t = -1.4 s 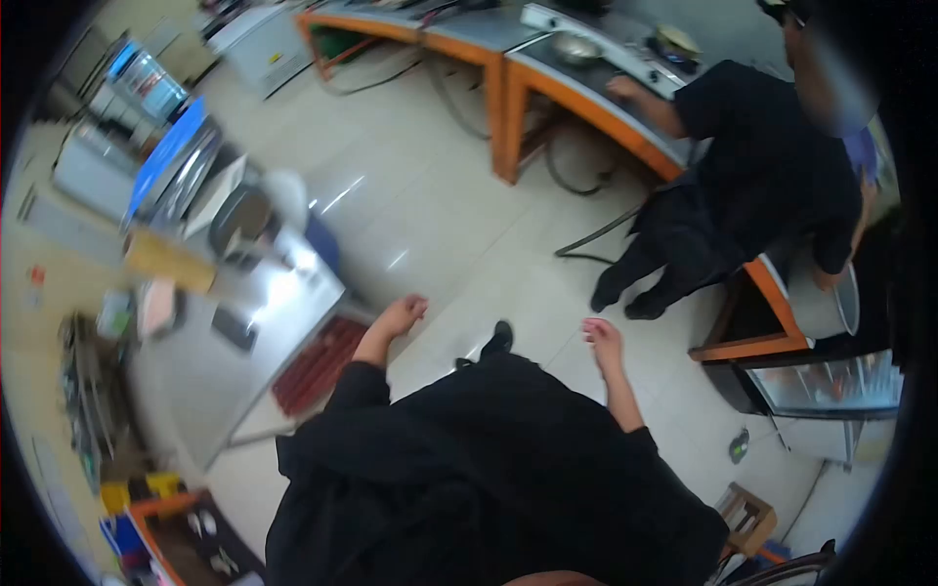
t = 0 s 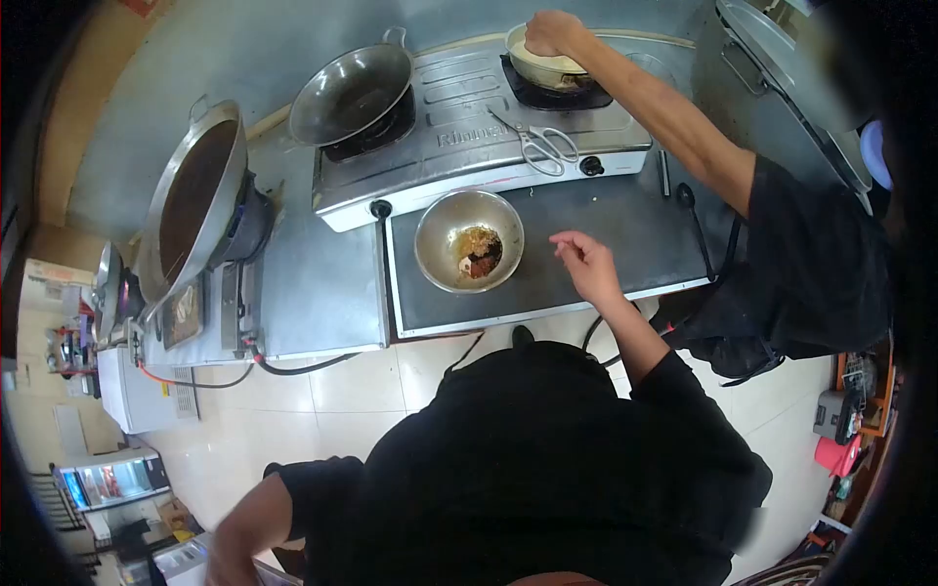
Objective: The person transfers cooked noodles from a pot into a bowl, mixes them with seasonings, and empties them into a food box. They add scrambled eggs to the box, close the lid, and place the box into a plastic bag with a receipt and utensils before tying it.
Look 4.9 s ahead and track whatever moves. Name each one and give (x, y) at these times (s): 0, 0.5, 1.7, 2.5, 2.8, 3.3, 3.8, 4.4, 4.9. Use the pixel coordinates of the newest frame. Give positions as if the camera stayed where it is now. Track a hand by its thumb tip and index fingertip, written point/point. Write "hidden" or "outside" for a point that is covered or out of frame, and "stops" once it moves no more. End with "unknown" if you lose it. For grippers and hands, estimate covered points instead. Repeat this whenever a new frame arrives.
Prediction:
steel mixing bowl: (469, 242) (469, 242) (469, 242) (471, 242) (452, 238) (474, 103) (492, 81) (489, 81) (485, 79)
metal fork: hidden hidden (649, 245) (645, 198) (609, 33) (582, 24) (575, 45) (573, 45) (556, 33)
cooked yellow noodles: hidden (550, 51) (550, 51) (550, 51) (550, 51) (550, 51) (546, 53) (543, 53) (522, 52)
left hand: (159, 465)/(156, 452) (355, 325)/(350, 315) (348, 308)/(347, 304) (426, 248)/(426, 258) (405, 239)/(397, 254) (423, 103)/(423, 116) (454, 75)/(451, 89) stops
right hand: (563, 248)/(556, 242) (599, 198)/(600, 193) (620, 177)/(623, 179) (678, 206)/(685, 202) (666, 47)/(668, 40) (594, 20)/(595, 23) (593, 38)/(590, 43) (602, 46)/(594, 46) (592, 33)/(584, 33)

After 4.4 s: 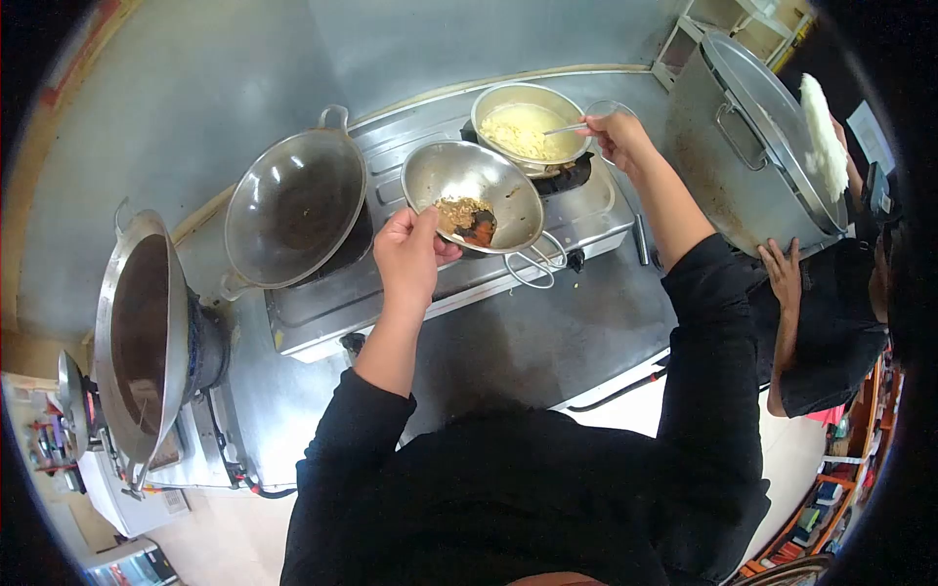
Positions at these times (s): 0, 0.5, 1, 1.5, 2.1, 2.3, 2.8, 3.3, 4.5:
metal fork: (564, 129) (554, 125) (493, 204) (549, 149) (530, 186) (508, 217) (496, 206) (553, 120) (533, 190)
cooked yellow noodles: (520, 133) (502, 141) (483, 186) (484, 186) (489, 188) (485, 194) (470, 198) stops
right hand: (590, 120)/(579, 119) (587, 113)/(577, 111) (520, 211)/(509, 206) (580, 143)/(577, 139) (543, 206)/(541, 195) (530, 238)/(525, 224) (523, 223)/(519, 213) (588, 105)/(586, 102) (547, 207)/(546, 198)

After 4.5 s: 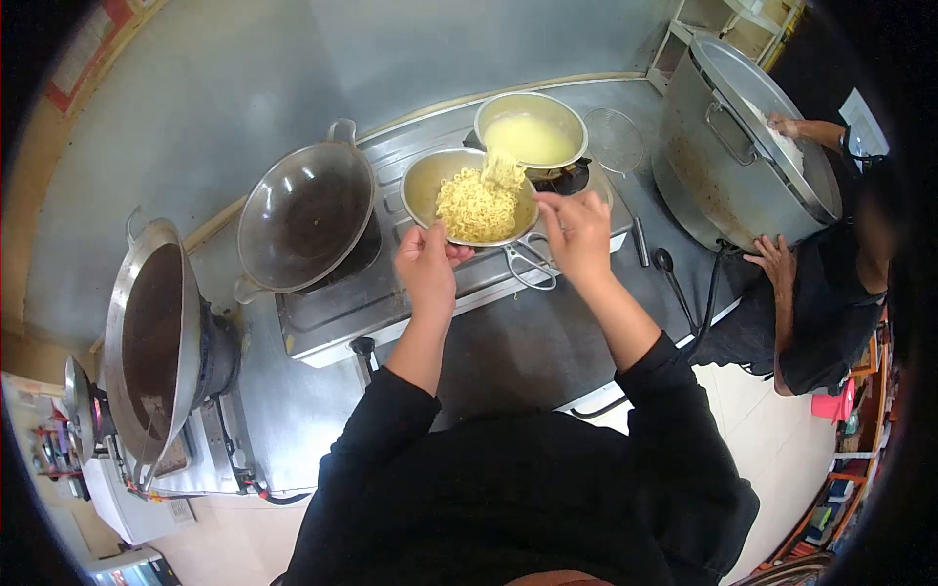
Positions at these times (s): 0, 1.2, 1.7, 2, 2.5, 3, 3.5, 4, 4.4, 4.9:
metal fork: (531, 192) (589, 121) (538, 108) (530, 129) (530, 137) (567, 135) (530, 128) (549, 115) (529, 129) (526, 148)
right hand: (545, 209)/(544, 200) (598, 102)/(604, 101) (572, 92)/(575, 91) (562, 113)/(564, 114) (566, 118)/(566, 119) (591, 115)/(596, 111) (573, 115)/(572, 116) (575, 108)/(581, 107) (569, 116)/(570, 117) (562, 156)/(562, 150)

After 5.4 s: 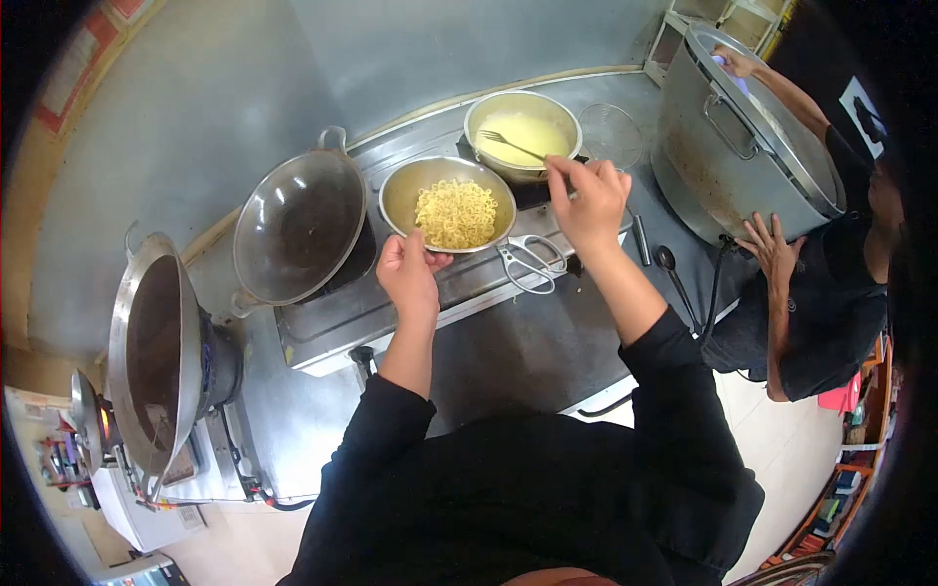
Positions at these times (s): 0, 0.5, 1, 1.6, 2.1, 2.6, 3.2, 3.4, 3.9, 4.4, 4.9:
steel mixing bowl: (447, 205) (443, 198) (442, 255) (583, 471) (694, 583) outside (778, 583) (791, 568) (822, 532) hidden hidden
metal fork: (519, 148) (518, 150) (506, 276) (632, 527) outside outside outside outside (816, 543) hidden hidden
cooked yellow noodles: (456, 214) (448, 208) (456, 259) (572, 479) (689, 584) outside (777, 581) (788, 567) hidden hidden hidden
left hand: (415, 231)/(420, 252) (416, 220)/(421, 240) (396, 290)/(402, 311) (525, 468)/(509, 481) (689, 570)/(677, 575) (744, 580)/(739, 580) (785, 570)/(782, 570) (791, 562)/(789, 563) (819, 534)/(816, 535) unknown
right hand: (554, 174)/(554, 168) (551, 177)/(554, 171) (532, 282)/(529, 271) (643, 539)/(643, 542) outside outside outside unknown

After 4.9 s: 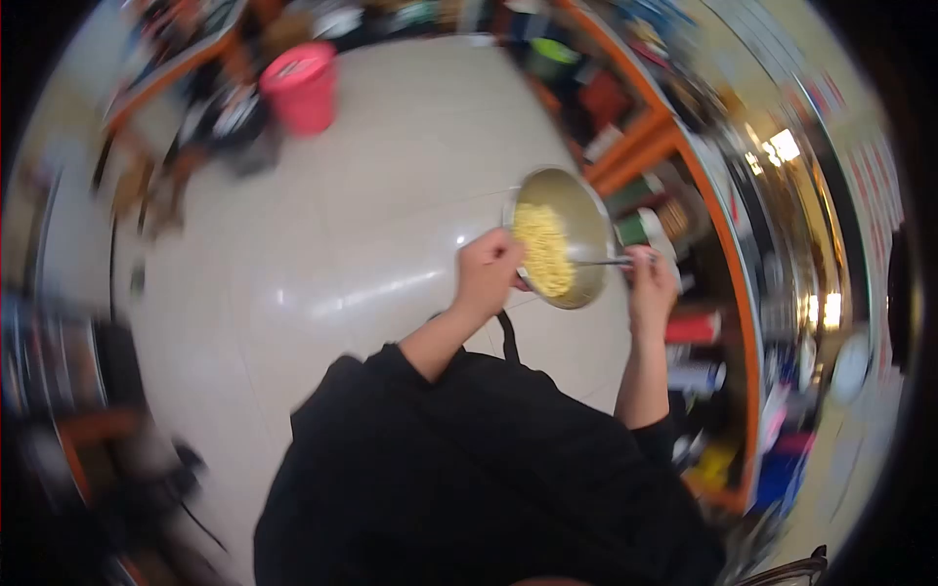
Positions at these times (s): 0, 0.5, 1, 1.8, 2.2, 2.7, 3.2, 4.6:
steel mixing bowl: (560, 239) (677, 169) (653, 89) (632, 18) (623, 4) (614, 1) stops
metal fork: (601, 262) (703, 208) (662, 99) (637, 26) (633, 15) (619, 13) stops
cooked yellow noodles: (541, 249) (670, 174) (647, 93) (627, 21) (618, 6) (610, 3) stops
left hand: (522, 244)/(523, 254) (653, 147)/(646, 151) (634, 77)/(633, 81) (619, 8)/(617, 9) outside outside stops
right hand: (642, 251)/(634, 252) (720, 215)/(713, 215) (673, 97)/(668, 96) (644, 25)/(640, 25) (640, 15)/(637, 15) (628, 15)/(625, 16) stops

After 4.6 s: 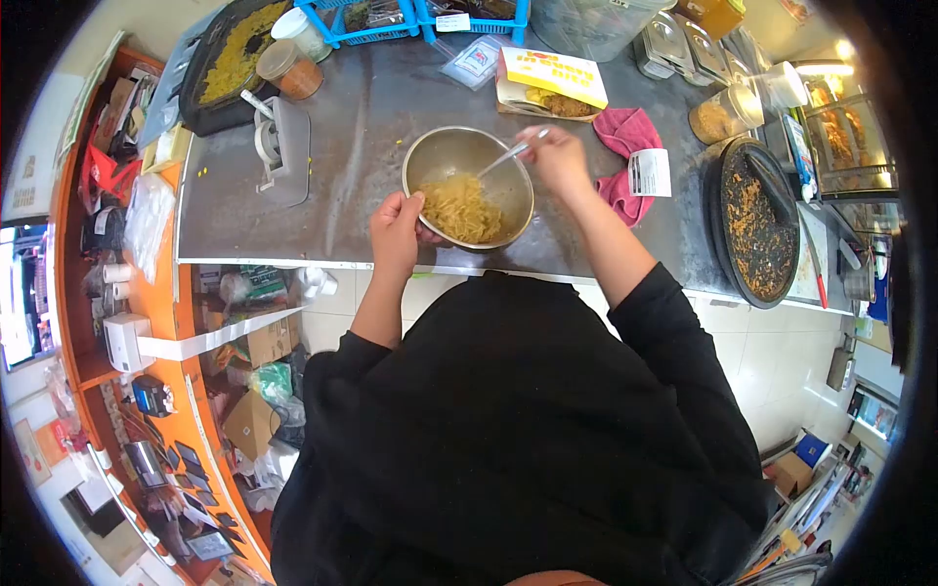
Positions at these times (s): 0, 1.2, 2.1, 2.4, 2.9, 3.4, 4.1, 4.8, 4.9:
metal fork: (504, 158) (491, 168) (536, 119) (469, 171) (515, 137) (492, 162) (502, 148) (513, 133) (502, 161)
cooked yellow noodles: (460, 207) (452, 197) (457, 189) (457, 194) (460, 197) (464, 207) (455, 199) (458, 180) (469, 192)
left hand: (417, 195)/(417, 216) (413, 189)/(412, 213) (397, 196)/(396, 219) (404, 193)/(405, 216) (419, 198)/(419, 219) (425, 200)/(427, 221) (426, 199)/(429, 218) stops
right hand: (527, 133)/(518, 137) (515, 142)/(509, 148) (568, 103)/(561, 100) (484, 144)/(481, 146) (529, 119)/(528, 123) (504, 137)/(499, 144) (523, 123)/(519, 129) (532, 118)/(526, 121) (521, 130)/(518, 136)

